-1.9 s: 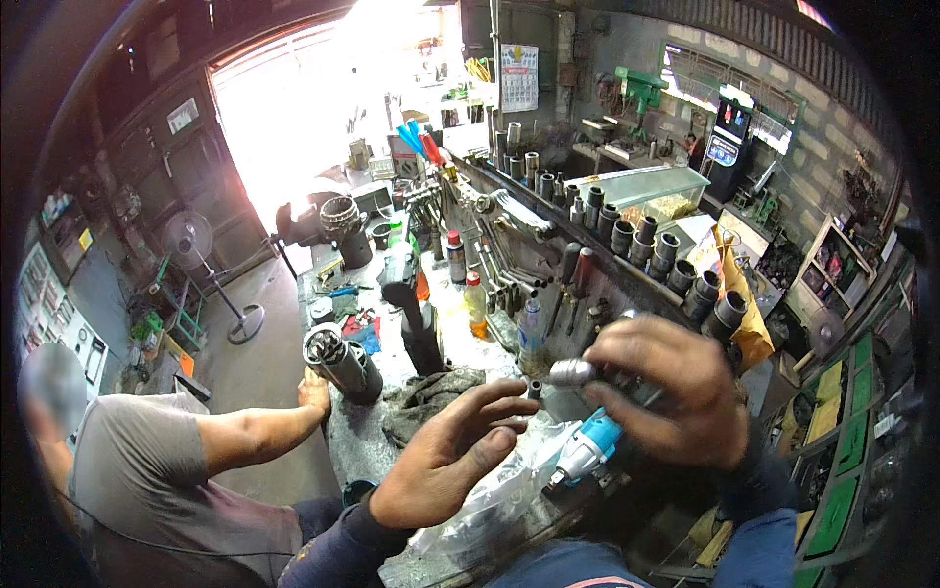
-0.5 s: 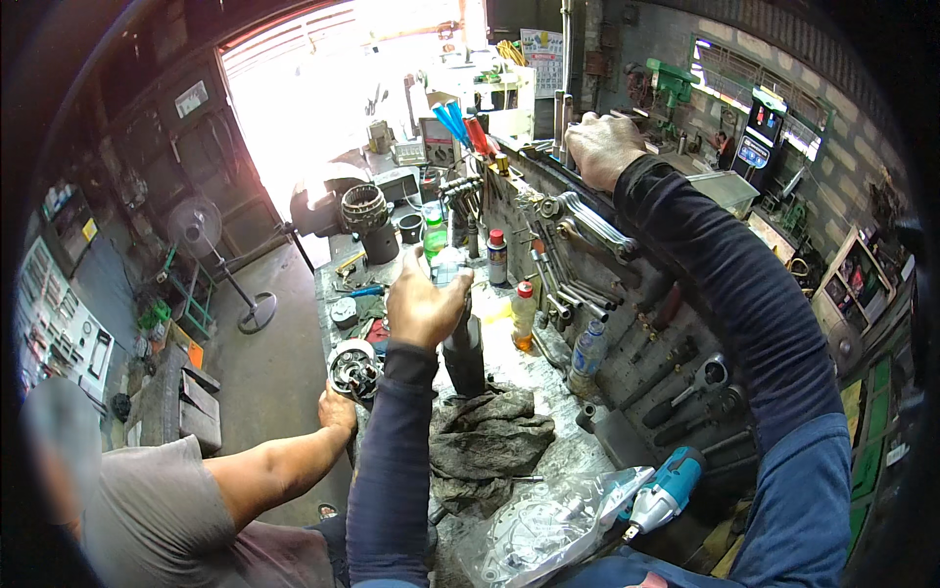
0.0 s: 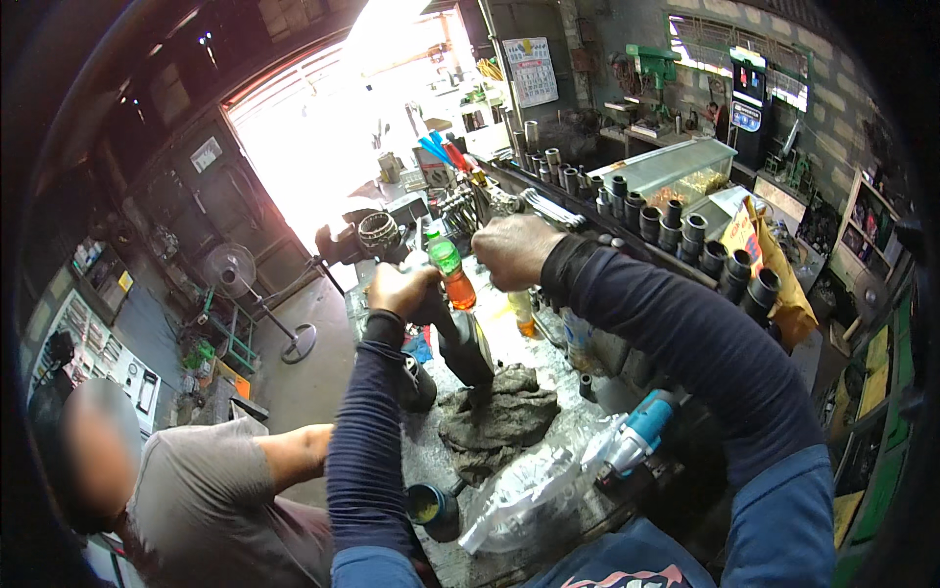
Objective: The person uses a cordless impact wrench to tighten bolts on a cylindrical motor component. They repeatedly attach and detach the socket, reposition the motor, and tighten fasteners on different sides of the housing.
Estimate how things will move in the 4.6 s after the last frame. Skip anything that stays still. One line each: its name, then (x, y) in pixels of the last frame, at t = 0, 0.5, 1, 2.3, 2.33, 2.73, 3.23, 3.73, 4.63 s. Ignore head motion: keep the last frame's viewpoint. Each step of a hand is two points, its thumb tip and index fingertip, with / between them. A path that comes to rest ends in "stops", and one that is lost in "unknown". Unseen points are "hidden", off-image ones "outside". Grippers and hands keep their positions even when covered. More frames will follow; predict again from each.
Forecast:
dark cordless impact wrench: (445, 320) (481, 184) (875, 443) (856, 328) (855, 324) (847, 289) (837, 252) (832, 253) (821, 257)
small steel socket: hidden hidden hidden (784, 289) (784, 289) (732, 327) (806, 239) (820, 214) (808, 243)
left hand: (433, 275)/(416, 285) outside (821, 380)/(848, 369) (825, 352)/(819, 349) (820, 348)/(815, 345) (726, 337)/(714, 324) (796, 250)/(793, 254) (818, 239)/(814, 235) (788, 241)/(770, 228)
right hand: (496, 269)/(497, 261) (404, 297)/(391, 259) (888, 436)/(855, 400) (841, 349)/(837, 337) (841, 345)/(836, 333) (837, 310)/(835, 299) (833, 280)/(827, 265) (832, 281)/(823, 266) (824, 276)/(813, 274)

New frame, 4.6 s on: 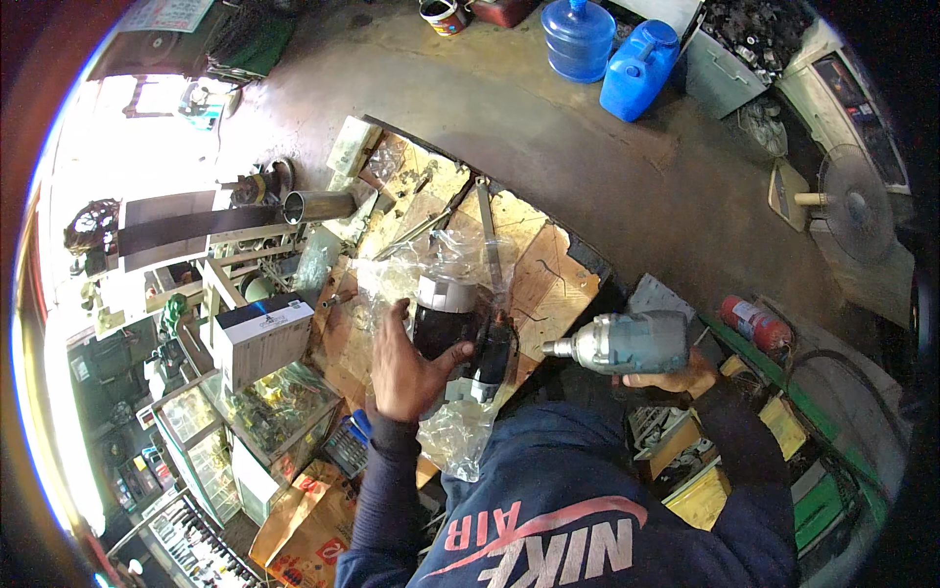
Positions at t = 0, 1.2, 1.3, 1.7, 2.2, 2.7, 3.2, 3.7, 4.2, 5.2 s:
dark cordless impact wrench: (634, 348) (592, 341) (591, 341) (576, 346) (580, 364) (588, 358) (652, 336) (492, 573) (272, 502) (282, 438)
small steel socket: (555, 348) (495, 373) (497, 372) (495, 382) (492, 394) (496, 394) (512, 342) (267, 512) (191, 447) (213, 414)
starter motor gear housing with solenoid: (467, 376) hidden hidden hidden hidden hidden hidden (509, 362) (494, 346) (494, 346)
black cylindrical motor body: (439, 329) (451, 409) (449, 411) (456, 424) (456, 425) (455, 421) (460, 381) (461, 321) (455, 331) (439, 353)
silver motor end cap: (446, 294) (463, 393) (462, 395) (469, 415) (468, 417) (468, 411) (461, 357) (463, 302) (454, 312) (431, 334)
left hand: (472, 342)/(415, 303) (490, 426)/(426, 378) (485, 425)/(426, 382) (482, 429)/(433, 392) (483, 429)/(433, 395) (492, 436)/(428, 390) (489, 397)/(435, 351) (494, 334)/(452, 306) (380, 469)/(366, 460) (409, 451)/(389, 434)
right hand: (623, 388)/(611, 339) (600, 380)/(595, 366) (600, 381)/(594, 365) (598, 381)/(574, 343) (593, 399)/(580, 361) (606, 394)/(584, 348) (646, 363)/(637, 294) (647, 458)/(609, 303) (298, 469)/(291, 442) (334, 422)/(311, 392)

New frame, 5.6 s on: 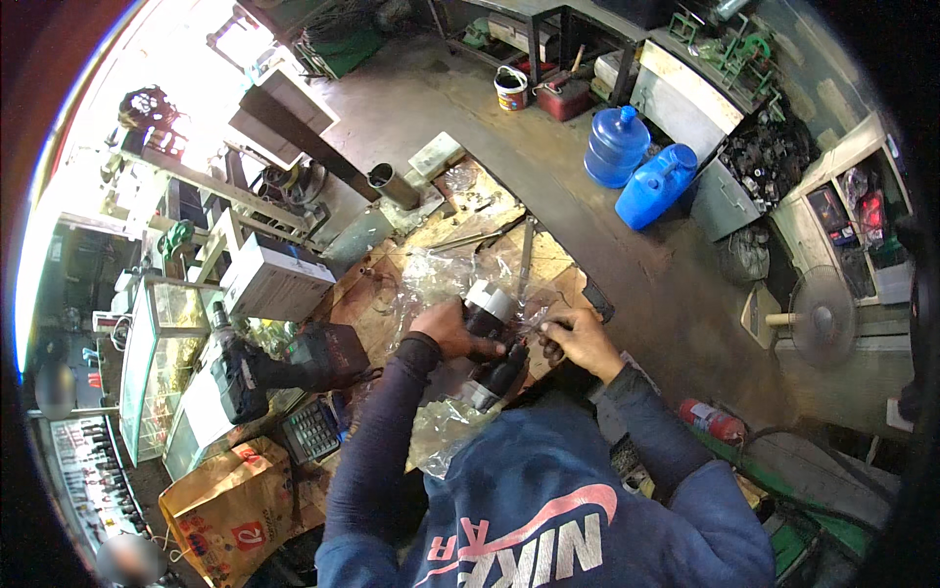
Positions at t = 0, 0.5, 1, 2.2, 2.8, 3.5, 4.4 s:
black cylindrical motor body: (483, 322) (477, 349) (472, 358) (472, 358) (474, 358) (478, 353) (467, 363)
silver motor end cap: (492, 300) (490, 323) (484, 330) stops
left hand: (497, 353)/(457, 319) (495, 377)/(455, 323) (493, 385)/(449, 329) (495, 384)/(455, 328) (496, 386)/(455, 329) (496, 383)/(454, 326) (490, 392)/(445, 334)
right hand: (542, 327)/(538, 329) (522, 346)/(519, 335) (527, 349)/(520, 335) (523, 357)/(512, 344) (531, 358)/(515, 344) (534, 358)/(523, 347) (512, 358)/(504, 361)

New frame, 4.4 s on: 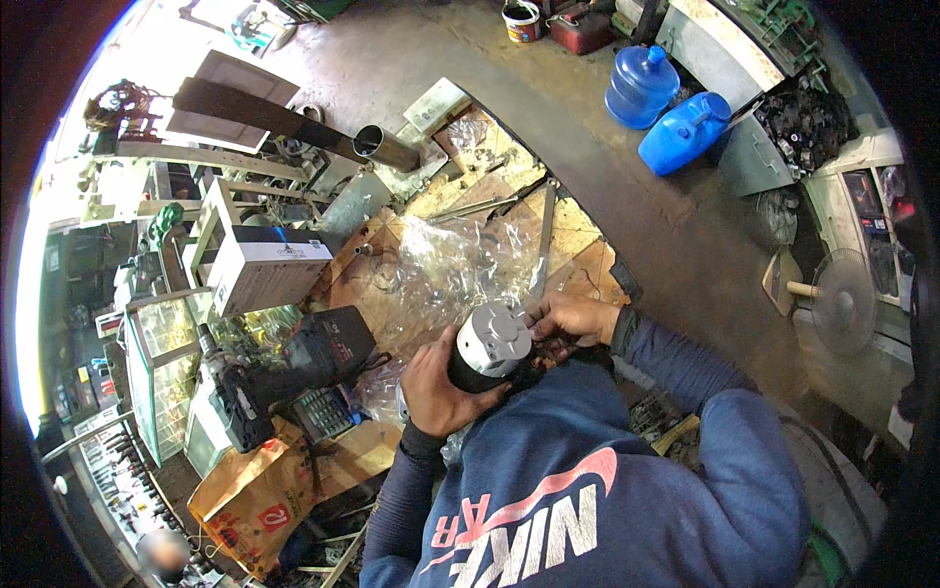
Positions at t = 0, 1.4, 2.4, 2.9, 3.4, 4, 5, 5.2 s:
starter motor gear housing with solenoid: hidden hidden (491, 369) (491, 362) (488, 360) (424, 367) stops
black cylindrical motor body: (480, 365) (499, 321) (492, 318) (497, 312) (515, 287) (478, 391) (476, 414) (458, 417)
silver motor end cap: (495, 337) (511, 298) (508, 287) (514, 282) (538, 262) (491, 355) (484, 355) (480, 286)
left hand: (505, 384)/(455, 323) (512, 351)/(473, 297) (481, 384)/(451, 313) (481, 385)/(452, 313) (479, 378)/(447, 303) (493, 411)/(497, 348) (481, 438)/(478, 382) (454, 432)/(459, 378)
right hand: (529, 338)/(520, 339) (461, 188)/(454, 182) (535, 312)/(480, 272) (541, 306)/(491, 269) (563, 287)/(511, 251) (518, 393)/(465, 332) (472, 357)/(471, 330) (460, 294)/(468, 254)

